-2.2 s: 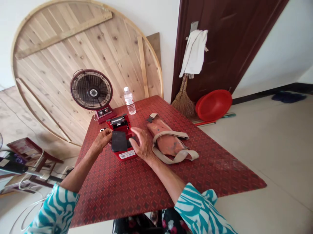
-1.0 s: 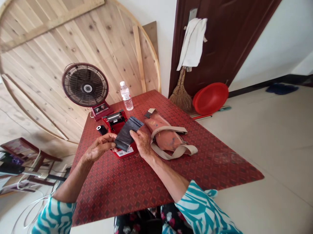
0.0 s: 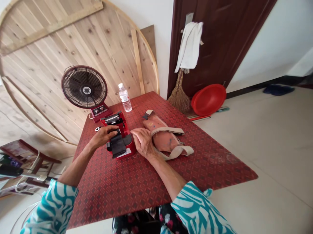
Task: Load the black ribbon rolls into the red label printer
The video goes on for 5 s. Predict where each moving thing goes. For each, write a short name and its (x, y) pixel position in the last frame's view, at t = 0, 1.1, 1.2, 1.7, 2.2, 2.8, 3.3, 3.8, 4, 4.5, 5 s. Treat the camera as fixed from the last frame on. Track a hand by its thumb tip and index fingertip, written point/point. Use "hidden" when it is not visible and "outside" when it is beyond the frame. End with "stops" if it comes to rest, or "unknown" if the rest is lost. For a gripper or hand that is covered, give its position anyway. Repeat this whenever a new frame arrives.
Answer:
left hand: (119, 134)/(120, 130) (114, 138)/(119, 135) (113, 144)/(117, 137) (121, 155)/(120, 145) (119, 153)/(119, 147) (121, 153)/(109, 138) (114, 152)/(107, 139) (110, 145)/(109, 138) stops
right hand: (135, 135)/(129, 133) (135, 136)/(130, 134) (135, 136)/(130, 134) (132, 122)/(131, 117) (125, 116)/(122, 114) (131, 134)/(125, 131) (135, 134)/(129, 130) stops

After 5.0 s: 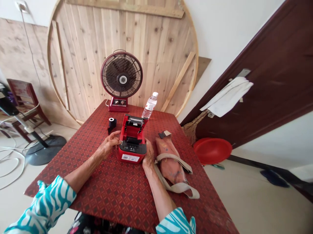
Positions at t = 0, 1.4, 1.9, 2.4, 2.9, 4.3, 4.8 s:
black ribbon roll: (132, 140) (130, 133) (108, 138) stops
black ribbon roll: (112, 122) (112, 122) (112, 122) (112, 121) (115, 127) (139, 147) (137, 145)
left hand: (121, 142)/(121, 133) (126, 133)/(128, 127) (108, 132)/(107, 128) (115, 124)/(113, 121) (113, 126)/(119, 120) (138, 144)/(142, 140) (138, 147)/(143, 147)

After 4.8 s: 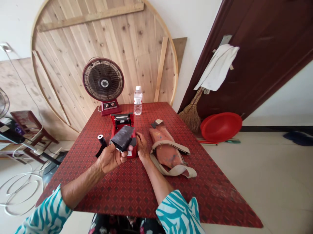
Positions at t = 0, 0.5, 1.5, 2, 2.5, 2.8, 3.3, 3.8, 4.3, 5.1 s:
black ribbon roll: (121, 140) (115, 129) (121, 136) (123, 135) (123, 135) (123, 135) hidden hidden hidden hidden
left hand: (122, 142)/(129, 141) (120, 130)/(122, 126) (123, 133)/(126, 133) (109, 113)/(108, 109) (120, 150)/(124, 144) (120, 151)/(125, 146) (121, 153)/(122, 147) (119, 150)/(116, 139) (106, 141)/(108, 135) (114, 143)/(112, 136)
right hand: (137, 136)/(133, 133) (137, 136)/(133, 133) (137, 136)/(133, 133) (137, 136)/(133, 133) (138, 135)/(135, 132) (138, 117)/(136, 114) (138, 131)/(131, 130) (138, 136)/(130, 133) (140, 136)/(138, 133) (138, 137)/(135, 135)

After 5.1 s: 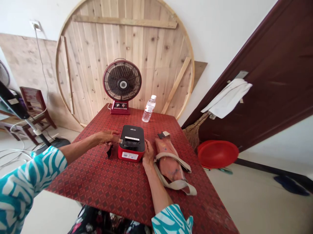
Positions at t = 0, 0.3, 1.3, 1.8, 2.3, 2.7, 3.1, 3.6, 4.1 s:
black ribbon roll: (110, 146) (110, 146) (110, 146) (110, 146) (110, 146) (110, 146) (109, 137) (128, 131) (130, 136)
black ribbon roll: hidden hidden (131, 136) (136, 135) (113, 122) (112, 126) stops
left hand: (124, 142)/(121, 134) (124, 143)/(122, 140) (129, 141)/(133, 142) (130, 137)/(136, 134) (112, 123)/(111, 119) (110, 127)/(107, 122) (110, 141)/(109, 136) (127, 133)/(130, 128) (130, 140)/(133, 140)

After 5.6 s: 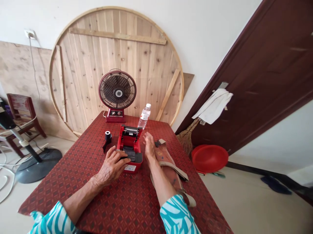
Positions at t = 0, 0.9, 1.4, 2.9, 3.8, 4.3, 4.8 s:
black ribbon roll: (128, 149) (128, 149) (128, 149) (128, 149) (130, 147) (118, 138) (98, 140)
left hand: (125, 163)/(130, 161) (124, 163)/(122, 146) (116, 153)/(115, 144) (118, 150)/(118, 145) (128, 150)/(132, 147) (117, 140)/(118, 134) (100, 140)/(99, 136)
right hand: (147, 136)/(145, 133) (145, 151)/(136, 145) unknown

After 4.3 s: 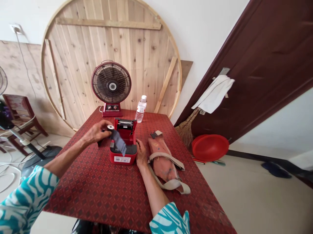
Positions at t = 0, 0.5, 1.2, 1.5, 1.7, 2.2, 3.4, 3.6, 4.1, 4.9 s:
black ribbon roll: (111, 131) (94, 135) stops
black ribbon roll: (103, 131) (103, 131) (104, 130) (109, 132) (114, 133) (125, 136) (124, 142) (124, 142) (124, 142) hidden
left hand: (111, 134)/(112, 128) (96, 135)/(95, 131) (104, 130)/(105, 127) unknown
right hand: (137, 143)/(134, 140) (137, 143)/(134, 140) (137, 143)/(134, 140) (137, 143)/(134, 140) (137, 143)/(134, 140) (137, 143)/(133, 139) (137, 142)/(133, 139) (138, 142)/(134, 139) (141, 127)/(138, 123) (139, 143)/(132, 137)

